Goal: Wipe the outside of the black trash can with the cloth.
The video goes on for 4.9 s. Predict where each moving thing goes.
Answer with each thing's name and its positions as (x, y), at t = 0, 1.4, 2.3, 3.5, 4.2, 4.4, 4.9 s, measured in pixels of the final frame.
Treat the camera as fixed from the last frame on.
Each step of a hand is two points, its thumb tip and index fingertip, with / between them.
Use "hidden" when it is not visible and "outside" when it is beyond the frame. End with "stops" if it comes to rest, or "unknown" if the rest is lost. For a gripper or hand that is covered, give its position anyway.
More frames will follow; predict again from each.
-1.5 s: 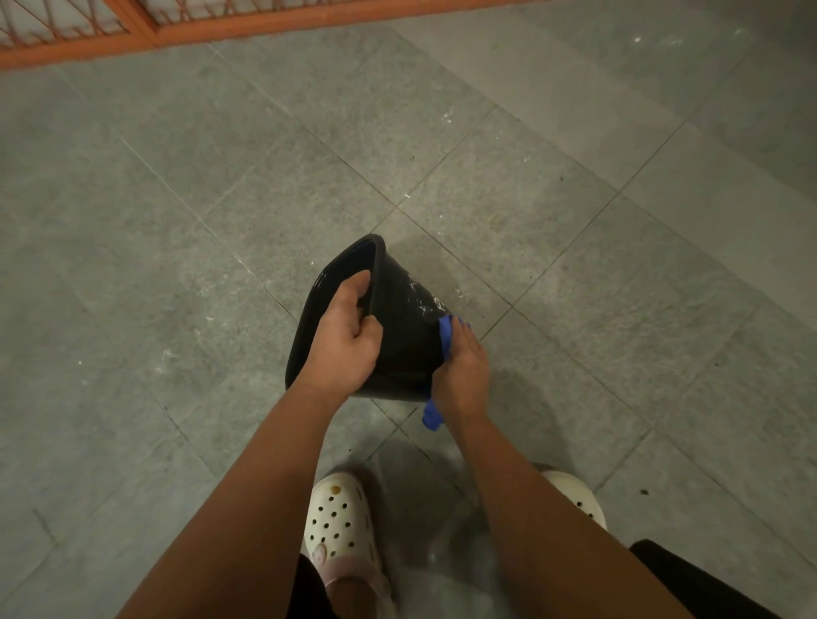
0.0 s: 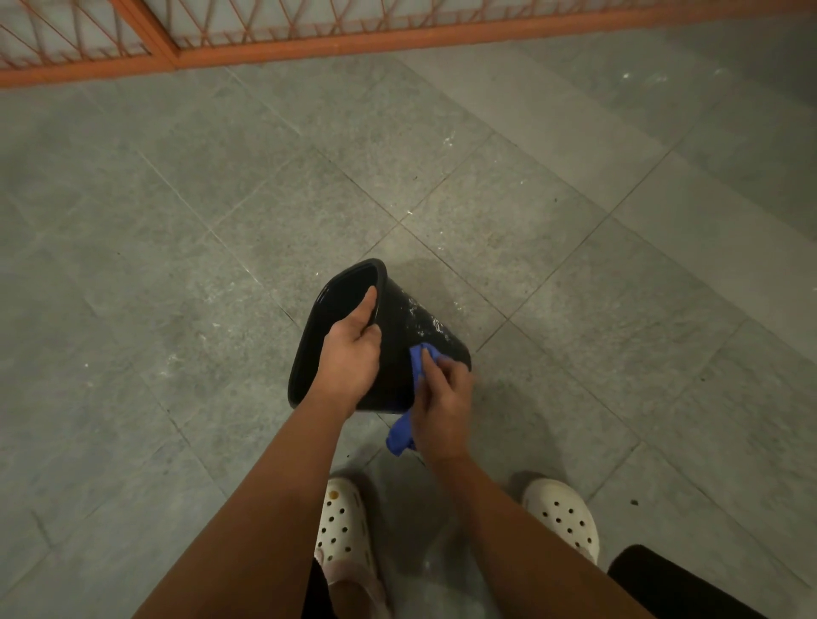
black trash can: (380, 343) (379, 344) (383, 345) (382, 363) stops
blue cloth: (417, 388) (416, 346) (414, 358) (422, 372) (422, 375) (425, 380) (432, 377)
left hand: (373, 326)/(375, 287) (369, 319)/(379, 286) (378, 328)/(385, 289) (364, 312)/(378, 313) (351, 314)/(366, 312) (355, 313)/(369, 309) (362, 312)/(379, 315)
right hand: (421, 378)/(422, 354) (407, 357)/(404, 333) (416, 339)/(420, 311) (420, 370)/(425, 330) (427, 374)/(430, 330) (426, 384)/(444, 337) (439, 362)/(442, 330)

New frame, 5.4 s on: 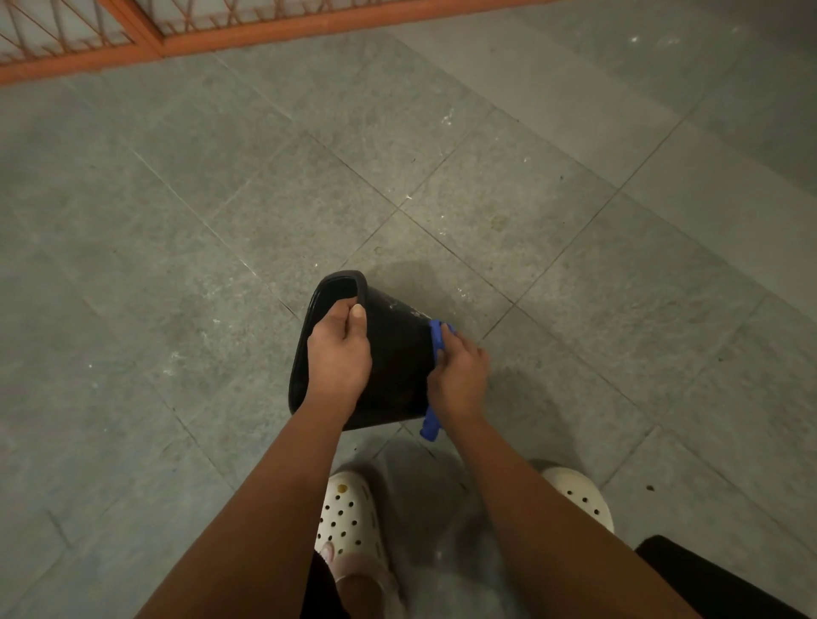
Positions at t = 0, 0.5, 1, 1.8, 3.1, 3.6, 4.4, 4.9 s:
black trash can: (374, 355) (376, 353) (392, 339) (389, 327) stops
blue cloth: (435, 370) (448, 379) (469, 382) (460, 366) (460, 358) (437, 331) (429, 328) (416, 325)
left hand: (355, 303)/(373, 302) (353, 304)/(371, 299) (369, 305)/(382, 284) (364, 298)/(370, 303) (355, 299)/(362, 274) (356, 296)/(364, 277) (372, 298)/(378, 277) (363, 296)/(378, 279)
right hand: (446, 357)/(446, 323) (460, 362)/(455, 326) (482, 348)/(481, 330) (474, 365)/(476, 320) (461, 346)/(464, 320) (434, 338)/(430, 307) (428, 331)/(422, 308) (413, 335)/(400, 317)

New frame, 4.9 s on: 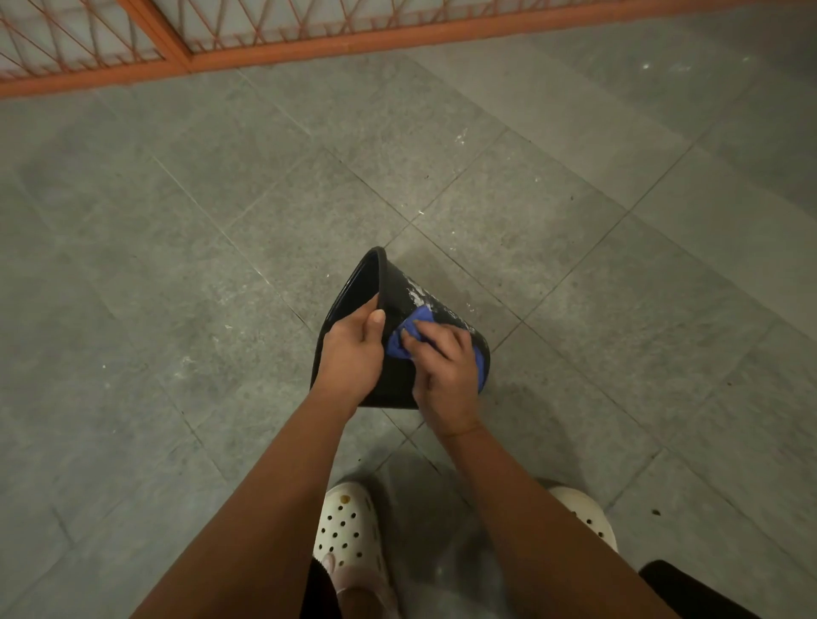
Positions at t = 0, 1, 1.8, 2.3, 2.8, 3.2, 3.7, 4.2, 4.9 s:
black trash can: (394, 341) (398, 339) (399, 346) (402, 343) (401, 346) (403, 354) (402, 363) stops
blue cloth: (425, 340) (419, 345) (430, 349) (425, 367) (426, 354) (437, 369) (436, 372) stops
left hand: (376, 310)/(390, 294) (388, 316)/(407, 296) (385, 312)/(406, 329) (396, 319)/(419, 322) (396, 324)/(415, 317) (402, 336)/(416, 325) (400, 353)/(408, 339) (395, 350)/(405, 331) (398, 358)/(402, 338)
right hand: (422, 349)/(410, 330) (420, 327)/(412, 299) (421, 333)/(418, 313) (432, 334)/(434, 312) (432, 345)/(429, 312) (444, 351)/(439, 320) (435, 364)/(437, 340) (440, 369)/(438, 338) (447, 365)/(443, 331)

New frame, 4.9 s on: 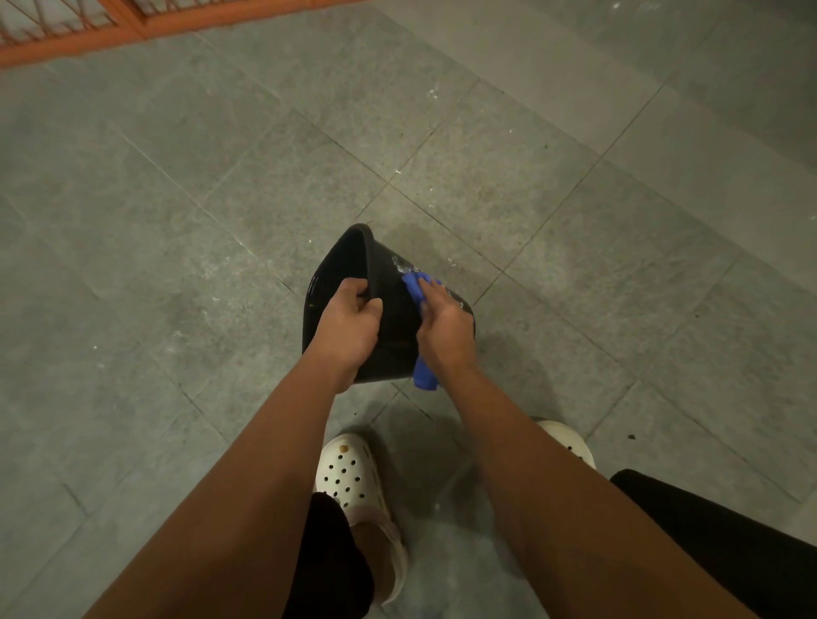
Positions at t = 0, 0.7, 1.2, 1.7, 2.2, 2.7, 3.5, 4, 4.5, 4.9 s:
blue cloth: (421, 322) (425, 331) (430, 334) (426, 331) (421, 334) (436, 357) (450, 366) (456, 346) (449, 331) (449, 344)
left hand: (379, 302)/(382, 284) (369, 290)/(386, 280) (373, 293)/(388, 276) (372, 292)/(387, 272) (358, 292)/(369, 275) (355, 291)/(368, 272) (345, 295)/(357, 294) (359, 287)/(358, 268) (356, 293)/(356, 270) (367, 294)/(364, 267)
right hand: (429, 309)/(423, 278) (429, 325)/(430, 296) (431, 336)/(441, 298) (429, 336)/(435, 299) (429, 327)/(428, 304) (445, 337)/(450, 307) (460, 331)/(461, 312) (461, 325)/(456, 317) (457, 328)/(454, 292) (462, 337)/(463, 299)

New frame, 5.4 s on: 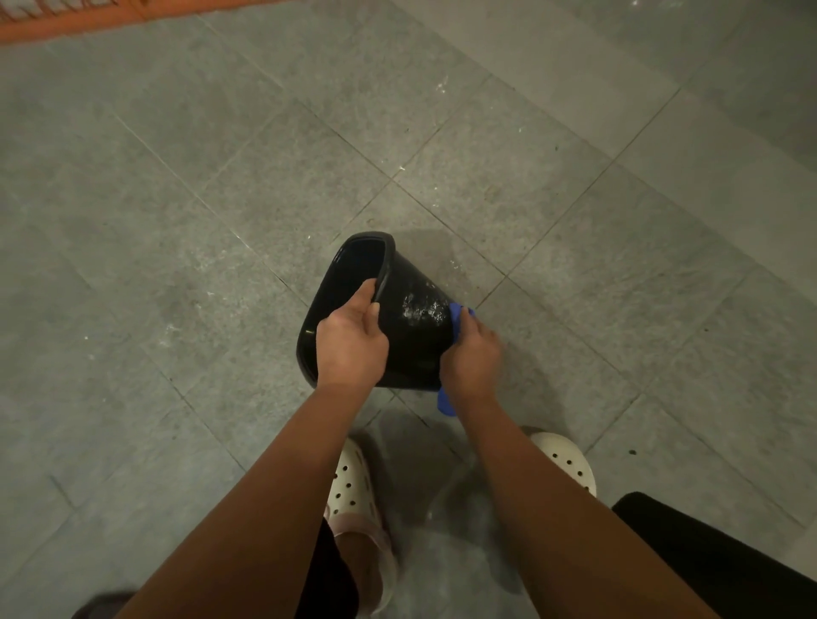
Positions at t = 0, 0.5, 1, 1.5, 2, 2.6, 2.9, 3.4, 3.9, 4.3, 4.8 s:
blue cloth: (453, 351) (451, 357) (448, 333) (446, 334) (440, 333) (436, 329) (429, 308) (430, 291) (421, 292) (432, 308) (435, 314)
left hand: (371, 303)/(367, 276) (369, 298)/(367, 271) (370, 292)/(372, 264) (367, 296)/(369, 268) (378, 299)/(380, 271) (365, 294)/(365, 268) (372, 296)/(374, 268) (381, 293)/(388, 268) (375, 294)/(387, 270) (378, 301)/(388, 274) (389, 286)/(404, 285)
right hand: (464, 347)/(468, 306) (457, 360)/(465, 317) (450, 343)/(449, 316) (443, 338)/(438, 304) (447, 324)/(448, 298) (421, 340)/(416, 312) (428, 312)/(430, 285) (423, 299)/(422, 272) (415, 299)/(404, 274) (419, 304)/(419, 272) (426, 308)/(425, 277)

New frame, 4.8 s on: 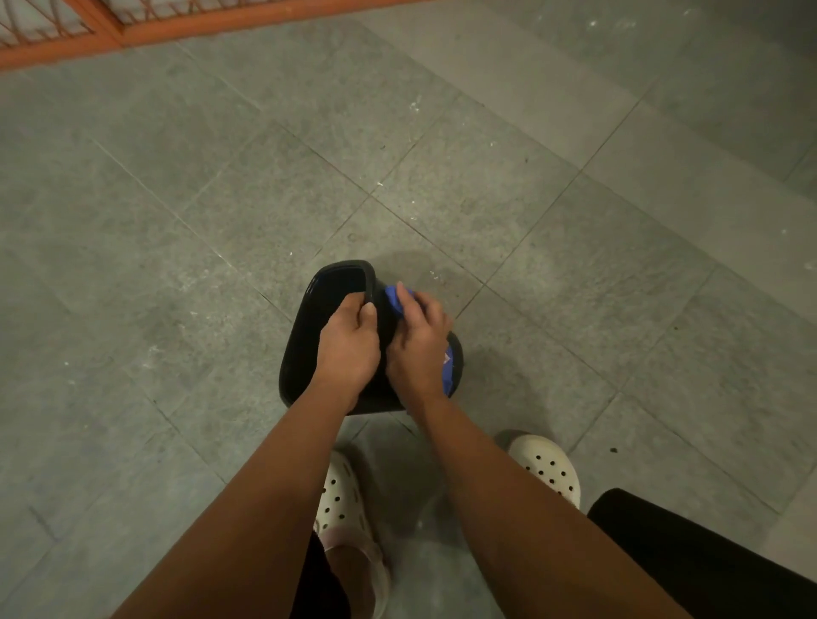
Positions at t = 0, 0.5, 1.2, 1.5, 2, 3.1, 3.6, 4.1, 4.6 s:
black trash can: (369, 342) (373, 329) (364, 326) (362, 319) (362, 321) (367, 331) (365, 329) (359, 336) (364, 329)
blue cloth: (414, 324) (418, 322) (421, 326) (421, 328) (423, 330) (446, 349) (429, 334) (425, 329) (445, 352)
left hand: (366, 299)/(381, 297) (349, 302)/(367, 302) (334, 313)/(349, 302) (329, 310)/(344, 302) (324, 307)/(333, 287) (325, 293)/(336, 296) (308, 287)/(337, 301) (323, 301)/(345, 310) (342, 301)/(359, 320)
right hand: (404, 318)/(402, 289) (410, 320)/(408, 291) (424, 320)/(423, 285) (420, 324)/(422, 288) (424, 332)/(427, 295) (448, 336)/(449, 298) (437, 327)/(423, 312) (433, 333)/(420, 307) (455, 333)/(449, 310)

